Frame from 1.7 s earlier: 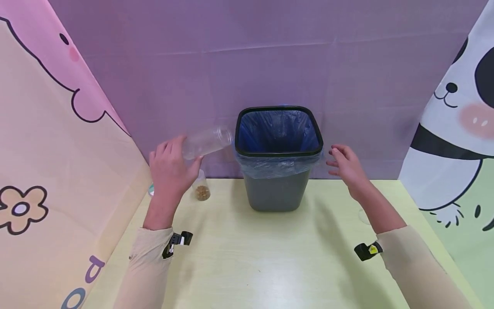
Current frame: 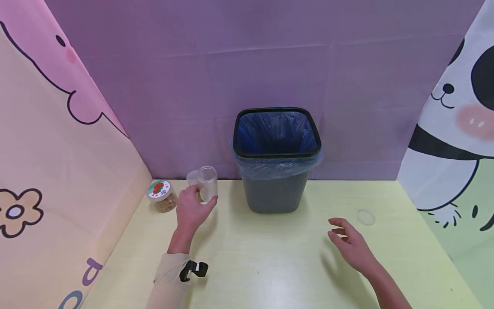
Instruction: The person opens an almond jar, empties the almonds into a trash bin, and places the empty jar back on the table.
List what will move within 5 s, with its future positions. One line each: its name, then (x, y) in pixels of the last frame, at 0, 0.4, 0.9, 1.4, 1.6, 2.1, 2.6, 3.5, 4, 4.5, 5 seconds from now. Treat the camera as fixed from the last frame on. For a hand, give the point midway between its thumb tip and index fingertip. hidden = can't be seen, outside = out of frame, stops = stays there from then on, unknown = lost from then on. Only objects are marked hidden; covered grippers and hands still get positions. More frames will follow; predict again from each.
empty clear plastic jar: (208, 185) (212, 190) (215, 195) (216, 196) stops
left hand: (205, 192) (209, 196) (212, 201) (213, 203) (213, 204) (214, 205) (205, 207) (190, 190) (193, 189) (196, 191) (196, 194)
right hand: (319, 223) (315, 230) (299, 236) (288, 241) (282, 243) (281, 246) (281, 248) (250, 243) (250, 243) (251, 242) (258, 242)

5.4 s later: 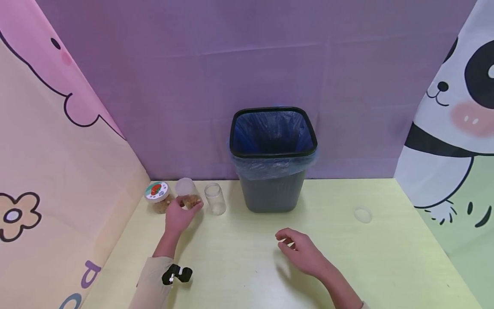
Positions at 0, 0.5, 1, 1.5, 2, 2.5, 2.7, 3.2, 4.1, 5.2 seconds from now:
clear plastic jar with almonds: (188, 193) (190, 204) (200, 210) (216, 214) (230, 216) (247, 224) (254, 228) (266, 236) (274, 244) (274, 238)
translucent round jar lid: (184, 185) (185, 197) (200, 204) (220, 207) (238, 211) (258, 220) (266, 224) (279, 233) (288, 242) (292, 236)
left hand: (190, 198) (192, 208) (198, 215) (209, 218) (222, 220) (236, 227) (241, 229) (252, 237) (260, 243) (258, 237)
right hand: (269, 238) (283, 236) (288, 236) (290, 236) (302, 230) (300, 227) (295, 227) (287, 230) (278, 240) (280, 233)

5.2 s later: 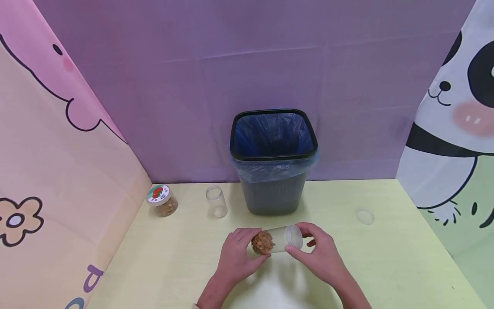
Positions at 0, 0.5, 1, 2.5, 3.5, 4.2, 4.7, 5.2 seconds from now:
clear plastic jar with almonds: (276, 240) (275, 242) (275, 246) (273, 251) stops
translucent round jar lid: (293, 238) (292, 241) (293, 244) (291, 249) stops
left hand: (259, 240) (259, 242) (259, 245) (256, 252) stops
right hand: (282, 235) (279, 239) (280, 242) (280, 246) (284, 247) (290, 247) (283, 249) (285, 247)

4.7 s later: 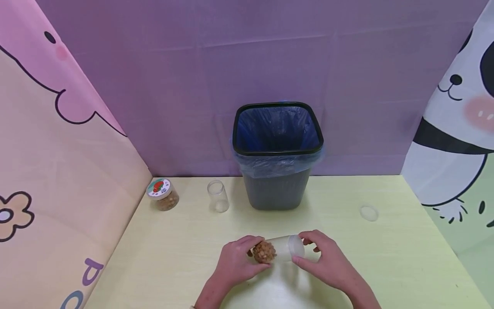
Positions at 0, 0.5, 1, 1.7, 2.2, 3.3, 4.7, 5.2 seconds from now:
right hand: (286, 245) (288, 244) (290, 244) (285, 241) (286, 233) (283, 244) stops

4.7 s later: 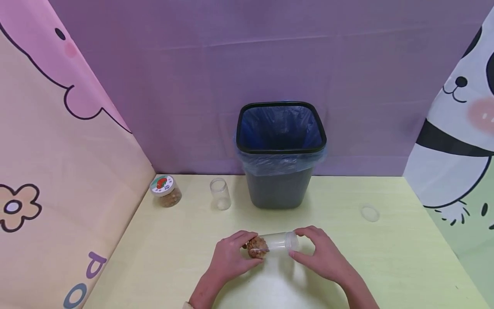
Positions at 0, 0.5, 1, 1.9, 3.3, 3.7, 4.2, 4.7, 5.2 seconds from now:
translucent round jar lid: (292, 243) (294, 244) (306, 240) (339, 227) (386, 222) stops
right hand: (283, 241) (284, 240) (298, 235) (329, 223) (376, 219) (383, 219) (380, 221) (381, 220) (373, 194)

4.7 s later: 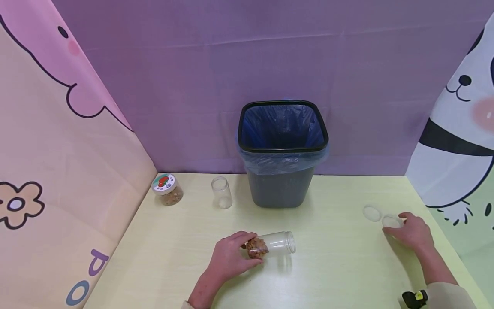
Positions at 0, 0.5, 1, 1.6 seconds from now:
right hand: (383, 220) (375, 193) (356, 164) (327, 134)

